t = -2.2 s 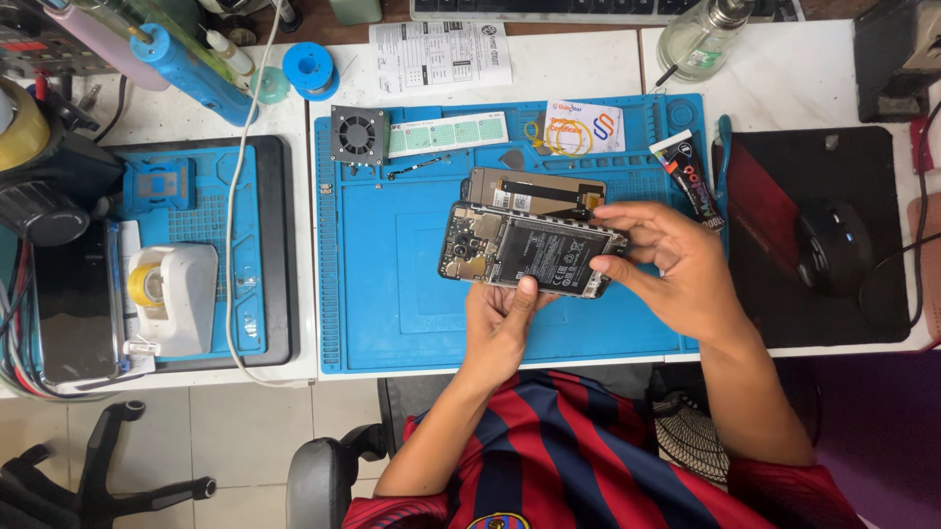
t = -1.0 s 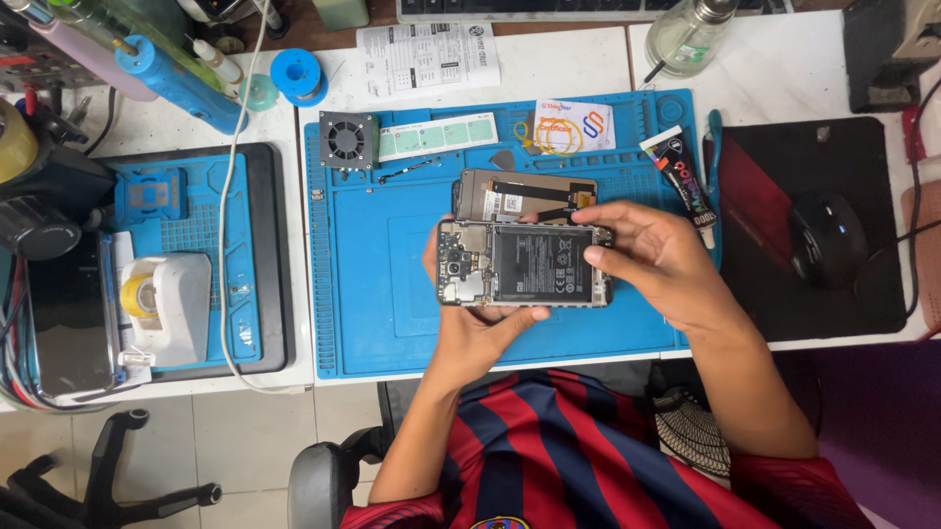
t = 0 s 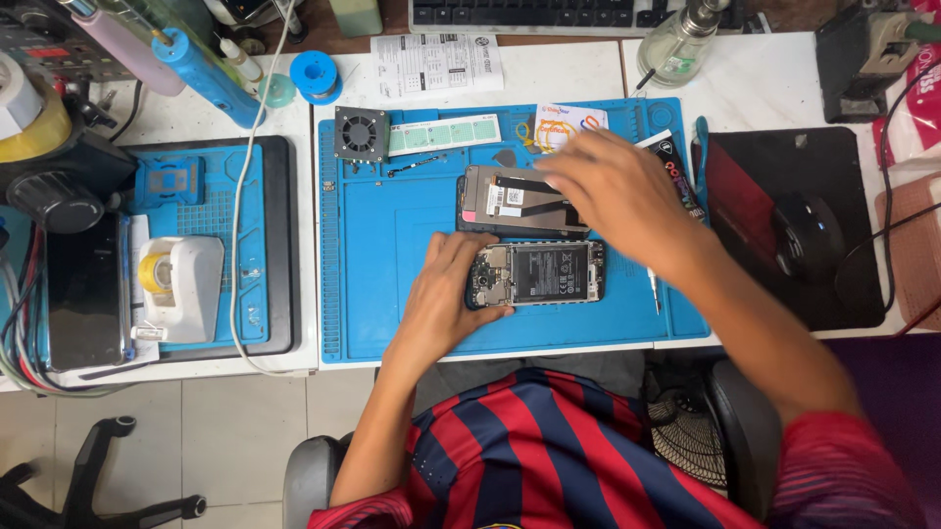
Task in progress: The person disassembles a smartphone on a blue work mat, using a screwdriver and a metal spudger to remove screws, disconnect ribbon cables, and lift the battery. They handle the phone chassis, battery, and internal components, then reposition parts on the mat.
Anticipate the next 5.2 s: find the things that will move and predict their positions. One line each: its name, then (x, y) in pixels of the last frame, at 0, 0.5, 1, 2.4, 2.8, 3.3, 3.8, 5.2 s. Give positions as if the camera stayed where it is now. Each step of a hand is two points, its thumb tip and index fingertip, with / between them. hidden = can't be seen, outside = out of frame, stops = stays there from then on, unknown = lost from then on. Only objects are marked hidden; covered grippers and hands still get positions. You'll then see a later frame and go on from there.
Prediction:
opened smartphone chassis: (535, 273) (533, 279) (544, 271) (558, 270) stops
black phone battery: (550, 273) (547, 278) (561, 271) (572, 267) stops
thin metal pry pick: (506, 157) (502, 155) hidden (551, 301) (548, 302) (578, 297) (570, 298) (592, 289)
left hand: (506, 316)/(492, 241) (509, 324)/(497, 249) (529, 316)/(503, 234) (535, 310)/(514, 236) stops
right hand: (555, 185)/(548, 170) (518, 168)/(505, 156) (555, 207)/(554, 199) (556, 315)/(552, 304) (552, 317)/(549, 303) (585, 302)/(582, 286) (575, 310)/(572, 300) (594, 301)/(597, 282)

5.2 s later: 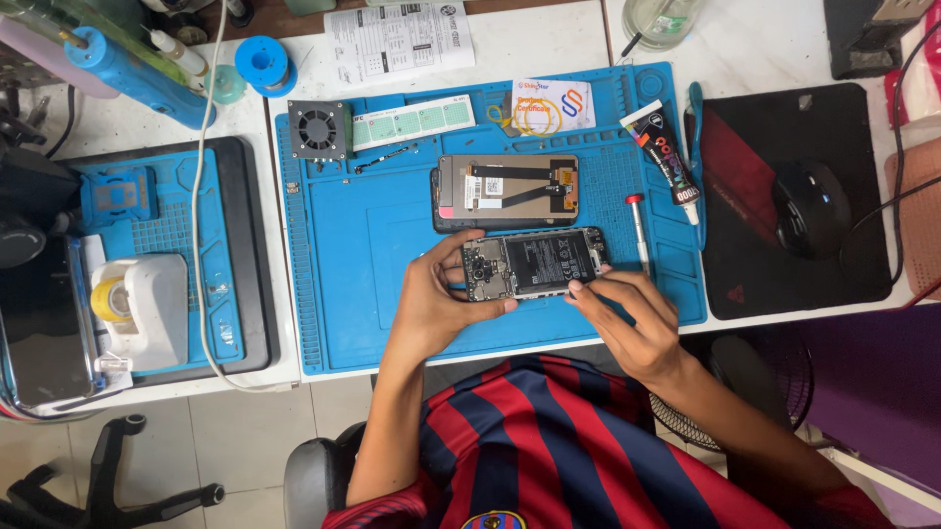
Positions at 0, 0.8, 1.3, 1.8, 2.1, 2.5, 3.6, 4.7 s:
thin metal pry pick: (569, 288) (574, 289) (559, 292) (563, 288) (561, 290) (561, 290) (521, 243) (526, 243)
left hand: (514, 306)/(484, 231) (517, 305)/(489, 244) (526, 310)/(483, 248) (525, 311)/(481, 253) (523, 314)/(480, 256) (521, 310)/(481, 257) (500, 312)/(498, 243) (502, 312)/(507, 252)
right hand: (573, 298)/(574, 280) (589, 294)/(581, 281) (565, 299)/(566, 291) (578, 296)/(570, 284) (564, 293)/(562, 287) (565, 293)/(563, 287) (535, 250)/(530, 240) (525, 246)/(520, 241)

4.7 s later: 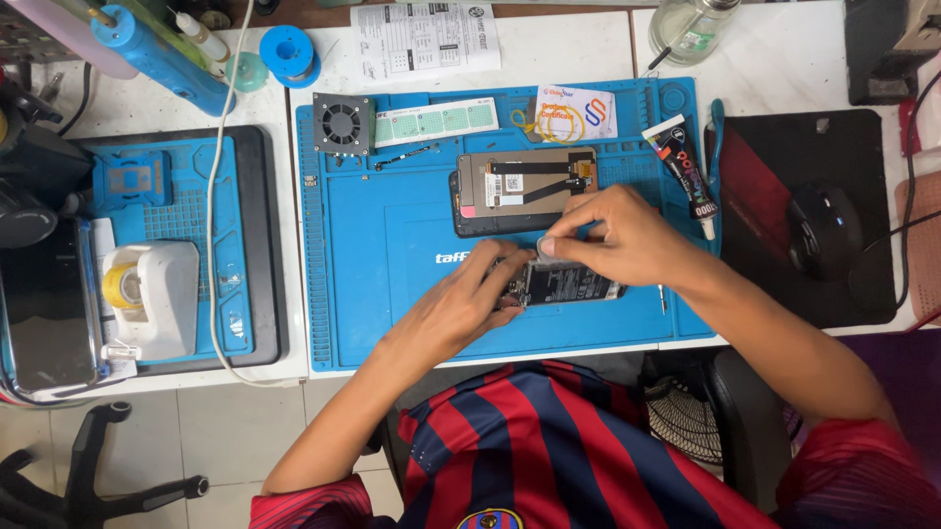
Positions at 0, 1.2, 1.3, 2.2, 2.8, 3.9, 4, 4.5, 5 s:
thin metal pry pick: (545, 248) (582, 272) (586, 270) (608, 273) (603, 272) (563, 277) (583, 281) (608, 286) (598, 283)
left hand: (518, 315)/(527, 256) (520, 316)/(530, 261) (520, 315)/(533, 264) (520, 316)/(533, 265) (521, 317)/(533, 264) (521, 316)/(537, 264) (522, 317)/(538, 266) (502, 309)/(556, 283) (510, 312)/(541, 279)
right hand: (544, 251)/(539, 246) (590, 274)/(588, 264) (589, 273)/(590, 262) (617, 275)/(614, 265) (612, 275)/(613, 266) (568, 281)/(574, 273) (590, 291)/(590, 280) (626, 292)/(619, 283) (599, 286)/(620, 285)

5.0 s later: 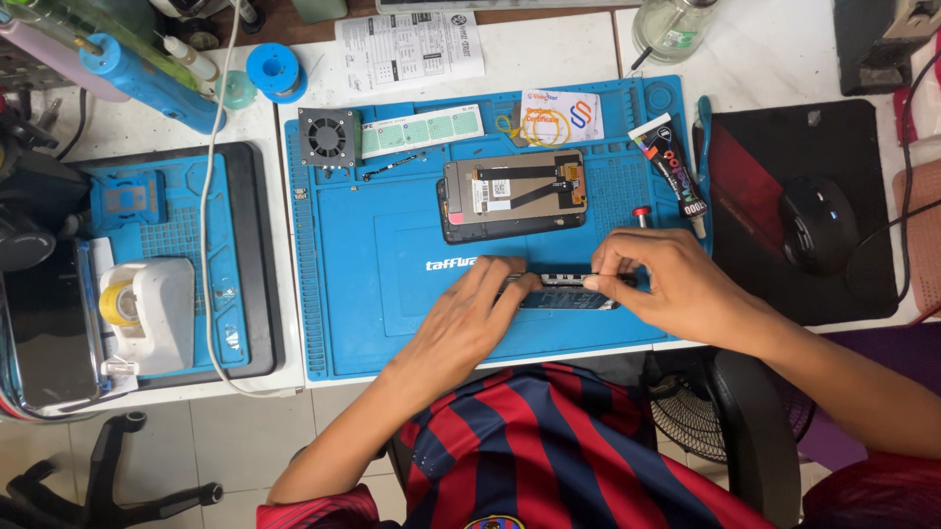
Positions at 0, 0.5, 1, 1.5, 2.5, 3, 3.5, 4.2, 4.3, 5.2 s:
black phone battery: (565, 298) (572, 298) (578, 298) (579, 303) (584, 304) (585, 306) (581, 332) (461, 214) (463, 206) (484, 190)
thin metal pry pick: (588, 284) (590, 280) (592, 278) hidden hidden hidden hidden (582, 252) (581, 256) (577, 271)
left hand: (500, 315)/(529, 282) (541, 312)/(562, 280) (534, 309)/(563, 280) (537, 309)/(560, 278) (540, 305)/(570, 275) (543, 307)/(566, 276) (555, 321)/(563, 301) (457, 210)/(452, 197) (456, 201)/(449, 186) (453, 186)/(452, 181)
right hand: (589, 286)/(610, 284) (594, 284)/(608, 277) (595, 279)/(606, 275) (595, 290)/(605, 284) (590, 290)/(599, 275) (589, 291)/(601, 281) (593, 286)/(608, 277) (585, 252)/(591, 250) (585, 254)/(590, 251) (583, 267)/(588, 266)

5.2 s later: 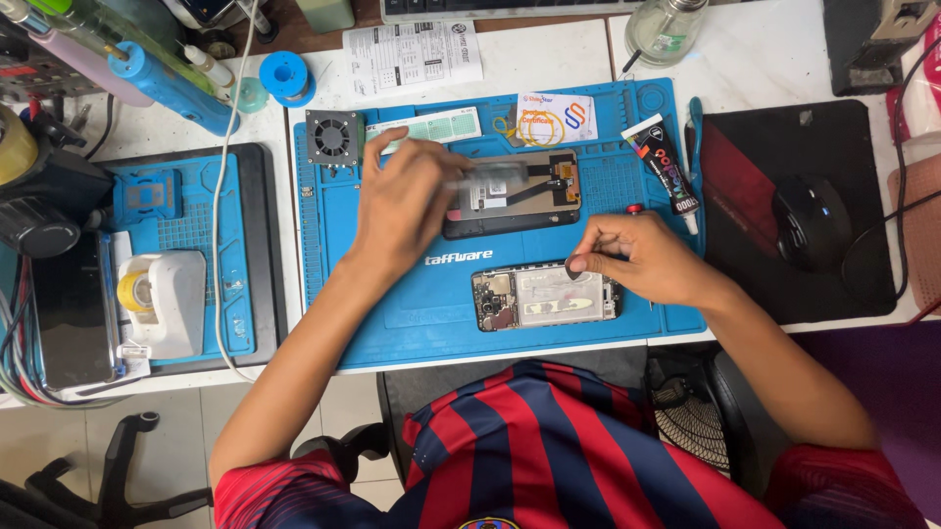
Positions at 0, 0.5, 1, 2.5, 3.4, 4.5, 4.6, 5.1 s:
opened smartphone chassis: (545, 294) (543, 291) (541, 256) (520, 293) (522, 304) (521, 296) (520, 295) (514, 290)
black phone battery: (479, 185) (382, 217) stops
thin metal pry pick: (573, 267) (572, 262) (576, 223) (583, 243) (572, 253) stops
left hand: (451, 182)/(449, 176) (373, 223)/(362, 202) (382, 223)/(364, 186) (435, 257)/(519, 209) (442, 265)/(532, 228) (446, 286)/(528, 235) (449, 289)/(527, 237) (454, 299)/(525, 240)
right hand: (579, 264)/(584, 263) (574, 259)/(579, 257) (580, 218)/(586, 217) (599, 244)/(612, 233) (588, 247)/(606, 238) (586, 248)/(602, 254) (589, 248)/(607, 250) (583, 252)/(600, 251)

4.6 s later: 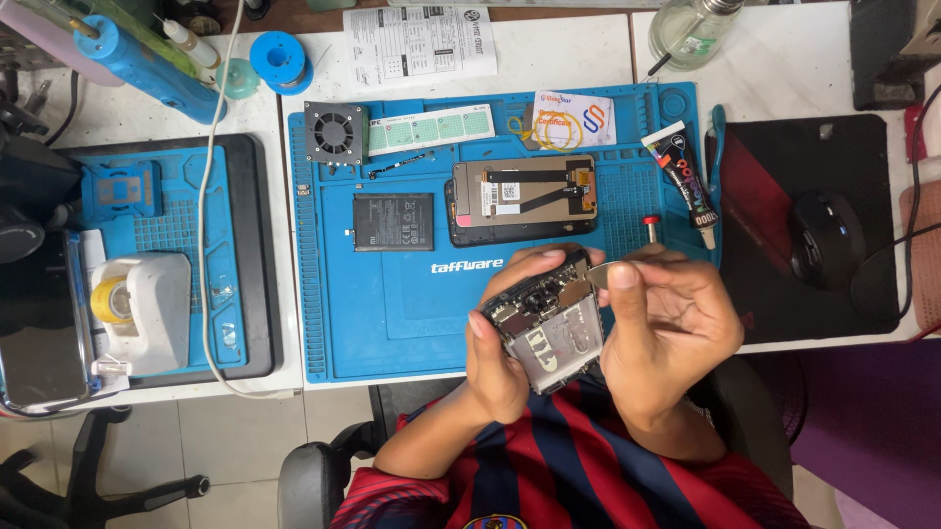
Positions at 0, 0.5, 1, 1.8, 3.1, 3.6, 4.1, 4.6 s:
opened smartphone chassis: (547, 322) (542, 318) (537, 318) (539, 319) (530, 314) (529, 300) stops
thin metal pry pick: (598, 275) (594, 275) (589, 271) (587, 271) (571, 265) (570, 255) (562, 266) hidden
left hand: (470, 314)/(554, 256) (476, 327)/(555, 262) (472, 319)/(550, 262) (466, 313)/(553, 259) (461, 311)/(538, 263) (471, 316)/(539, 254) (464, 315)/(536, 255) (496, 337)/(552, 262)
right hand: (618, 268)/(638, 271) (611, 271)/(629, 272) (608, 268)/(622, 263) (604, 262)/(618, 258) (589, 255)/(597, 252) (593, 238)/(596, 232) (564, 273)/(575, 251) (564, 271)/(573, 260)

